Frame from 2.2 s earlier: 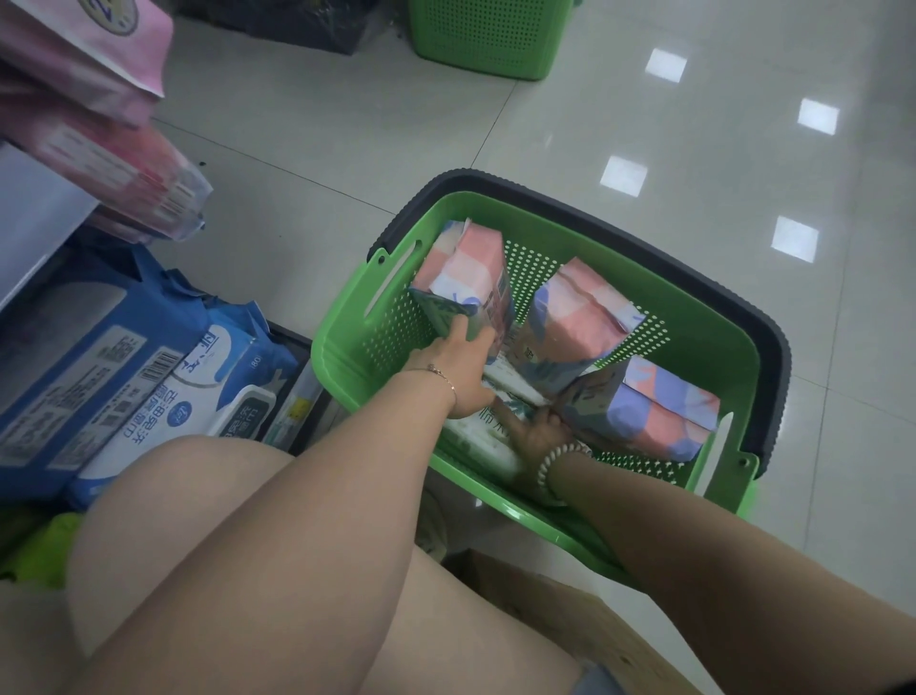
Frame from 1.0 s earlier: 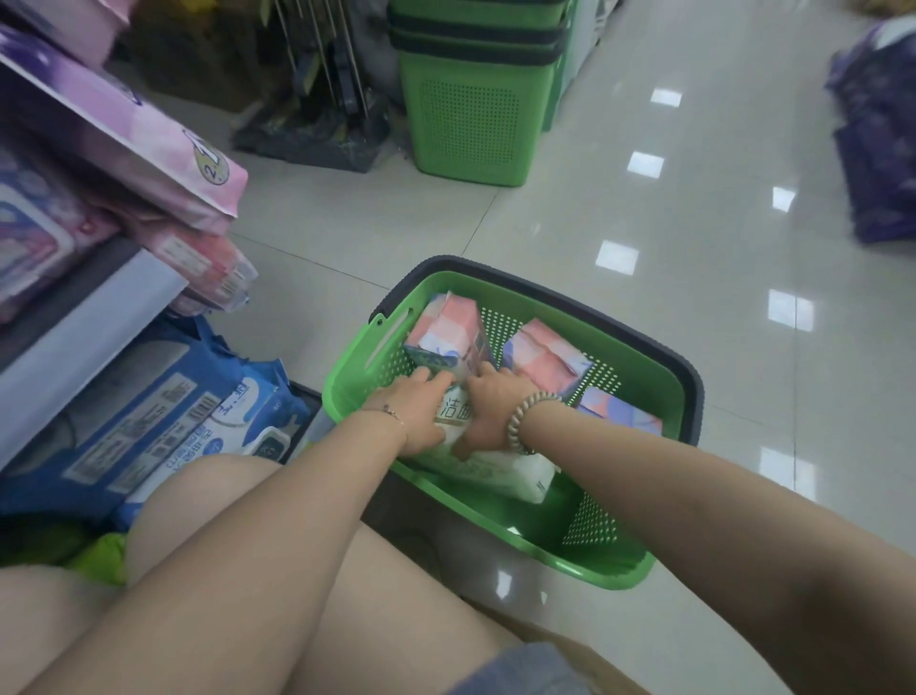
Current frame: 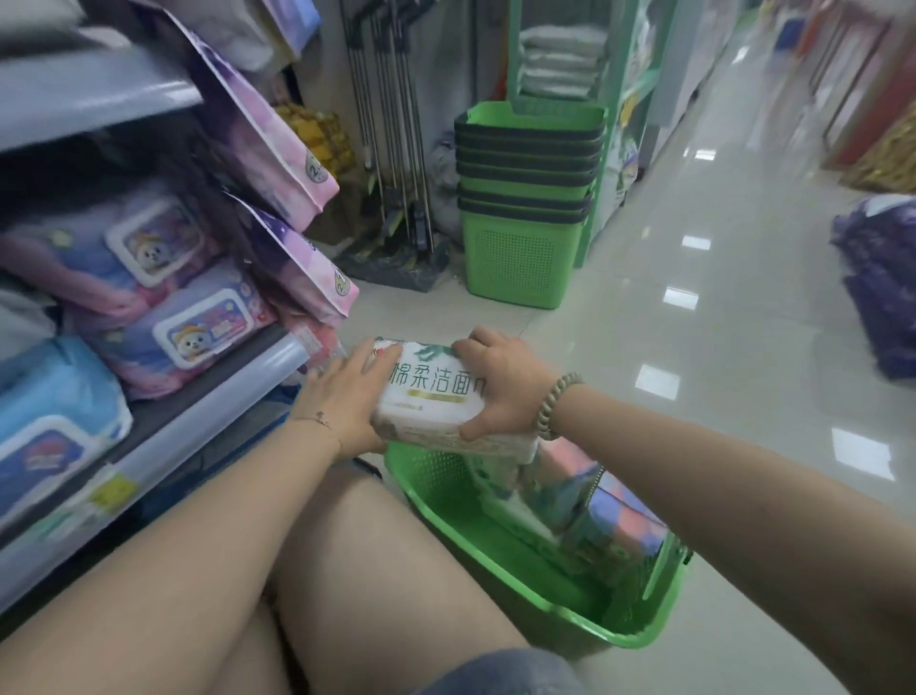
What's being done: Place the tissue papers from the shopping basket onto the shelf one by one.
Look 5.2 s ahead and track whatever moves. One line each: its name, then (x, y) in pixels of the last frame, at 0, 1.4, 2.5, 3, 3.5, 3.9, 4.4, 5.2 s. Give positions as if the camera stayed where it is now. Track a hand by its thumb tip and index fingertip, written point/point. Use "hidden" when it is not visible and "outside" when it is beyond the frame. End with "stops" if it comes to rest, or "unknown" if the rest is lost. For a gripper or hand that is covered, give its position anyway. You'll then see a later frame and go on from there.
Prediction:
white tissue pack with green lettering: (451, 397) (174, 165) outside outside outside outside outside outside
left hand: (387, 445)/(398, 344) (46, 313)/outside unknown
right hand: (452, 430)/(457, 356) (270, 232)/outside unknown

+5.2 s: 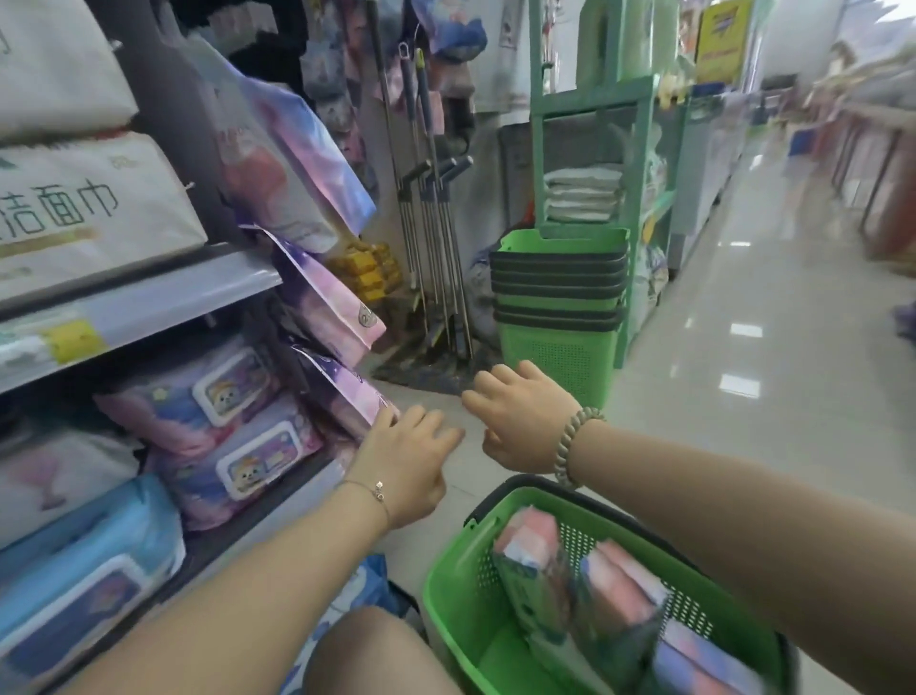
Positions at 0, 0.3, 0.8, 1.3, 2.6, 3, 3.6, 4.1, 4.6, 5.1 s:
pink and blue tissue pack: (618, 609) (618, 609) (618, 609) (584, 598) (556, 544) (503, 476) (303, 443) outside hidden hidden
left hand: (424, 489)/(439, 449) (465, 518)/(473, 491) (501, 573)/(514, 521) (515, 606)/(512, 572) (509, 576)/(490, 516) (483, 558)/(428, 447) (294, 513)/(247, 409) outside unknown
right hand: (491, 442)/(482, 409) (514, 498)/(510, 474) (536, 547)/(532, 519) (565, 588)/(566, 545) (518, 480)/(546, 474) (493, 397)/(524, 388) (381, 346)/(398, 326) (187, 321)/(125, 259) outside outside

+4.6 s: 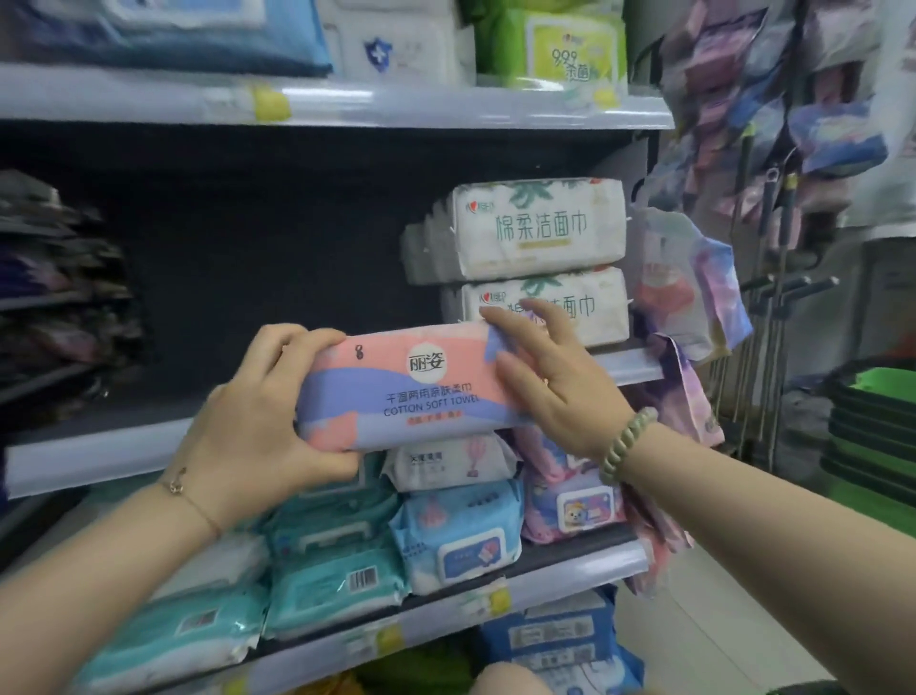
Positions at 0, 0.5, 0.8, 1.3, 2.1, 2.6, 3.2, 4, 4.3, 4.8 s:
pink and blue tissue pack: (412, 387) (333, 336) (336, 336) (344, 336) (337, 341) stops
left hand: (350, 457)/(343, 339) (275, 396)/(249, 324) (297, 374)/(262, 353) (317, 381)/(307, 360) (574, 475)/(572, 447) (754, 602)/(749, 562) outside outside outside outside
right hand: (497, 355)/(485, 308) (380, 336)/(403, 281) (380, 331)/(402, 321) (409, 358)/(412, 343) (617, 459)/(613, 439) (800, 582)/(795, 554) outside outside outside outside

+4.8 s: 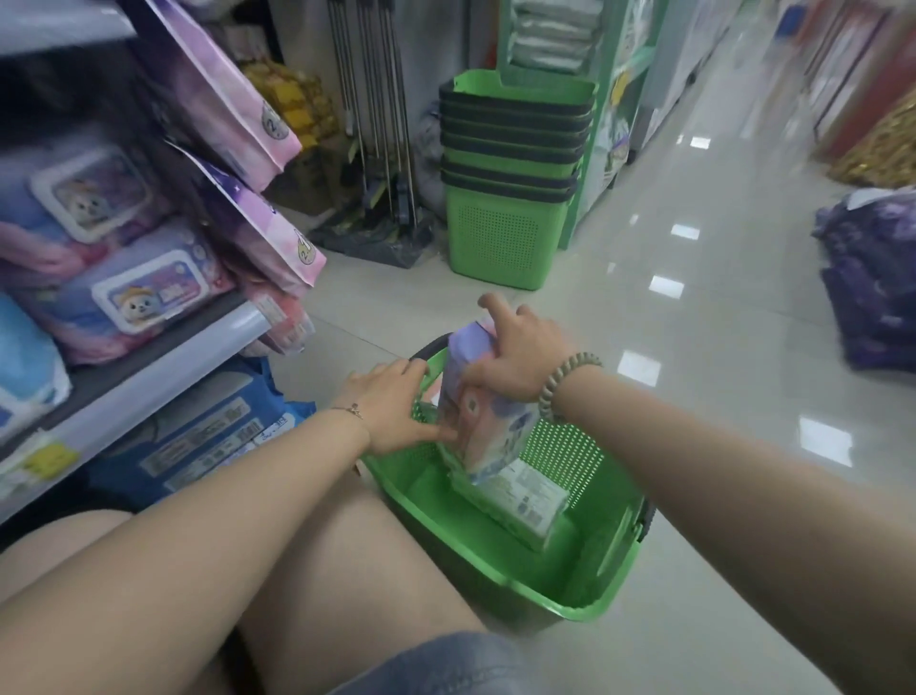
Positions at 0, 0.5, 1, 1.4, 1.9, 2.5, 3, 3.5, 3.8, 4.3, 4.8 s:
pink and blue tissue pack: (487, 404) (374, 307) outside outside hidden hidden hidden hidden hidden hidden hidden
left hand: (456, 429)/(426, 373) (408, 363)/(346, 292) (236, 293)/(118, 231) outside outside unknown
right hand: (455, 369)/(479, 308) (336, 219)/(391, 167) (3, 112)/outside outside outside unknown

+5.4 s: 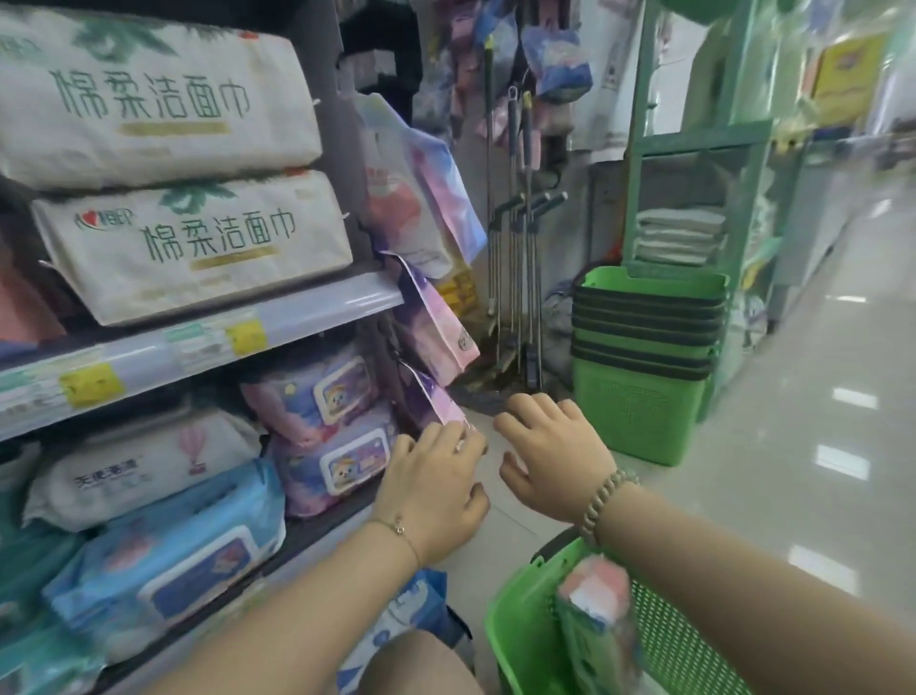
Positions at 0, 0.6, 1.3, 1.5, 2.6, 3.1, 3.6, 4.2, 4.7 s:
pink and blue tissue pack: (597, 619) (597, 619) (597, 619) (593, 596) (612, 623) (587, 590) (558, 571) (389, 435) (200, 387)
left hand: (477, 486)/(475, 460) (573, 552)/(558, 528) (580, 618)/(562, 581) (589, 620)/(573, 580) (580, 655)/(568, 571) (557, 596)/(532, 501) (519, 567)/(499, 493) (336, 459)/(353, 429) (80, 501)/(123, 371)
right hand: (510, 459)/(515, 440) (586, 530)/(588, 517) (590, 608)/(598, 583) (583, 612)/(594, 595) (602, 630)/(585, 579) (564, 574)/(536, 528) (516, 536)/(485, 481) (440, 460)/(419, 383) (297, 441)/(298, 322)

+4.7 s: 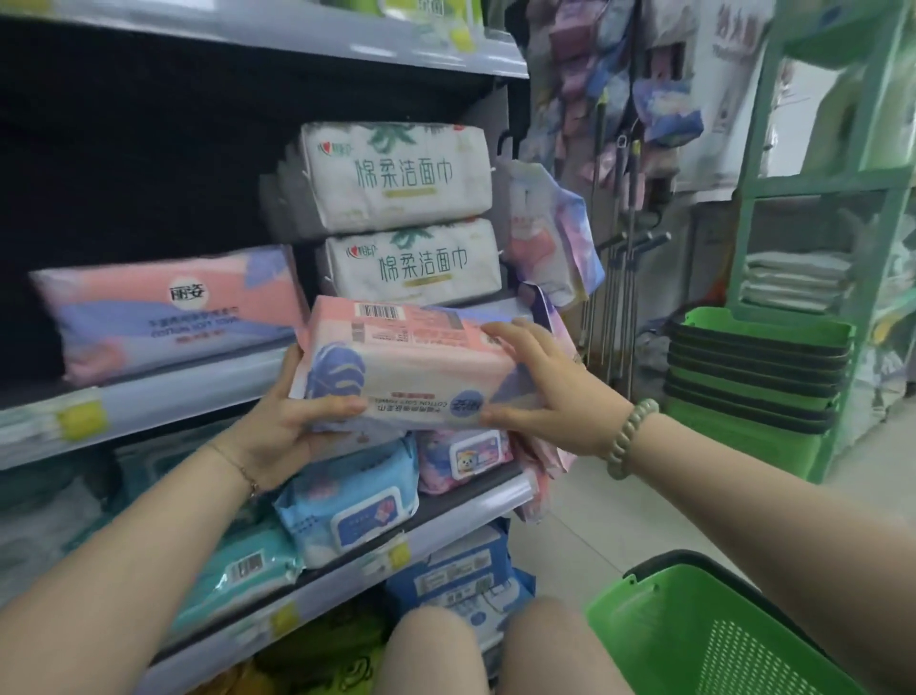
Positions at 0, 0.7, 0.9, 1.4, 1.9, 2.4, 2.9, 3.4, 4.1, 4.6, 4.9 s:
pink and blue tissue pack: (415, 365) (314, 335) (310, 328) (246, 307) (173, 275) (171, 226) (157, 270) (198, 299) (199, 296) (207, 304) (207, 304)
left hand: (368, 422)/(356, 351) (270, 408)/(253, 311) (264, 405)/(238, 285) (137, 389)/(112, 252) (177, 382)/(35, 272) (304, 394)/(176, 324) (159, 337)/(96, 226) (180, 305)/(109, 260) (220, 357)/(215, 336) (352, 392)/(349, 372) (442, 413)/(439, 390)
right hand: (479, 410)/(482, 327) (392, 365)/(419, 245) (395, 353)/(414, 244) (357, 335)/(335, 263) (287, 278)/(288, 200) (193, 289)/(198, 181) (229, 297)/(154, 228) (257, 284)/(265, 253) (277, 335)/(293, 330) (390, 370)/(394, 352) (466, 392)/(473, 385)

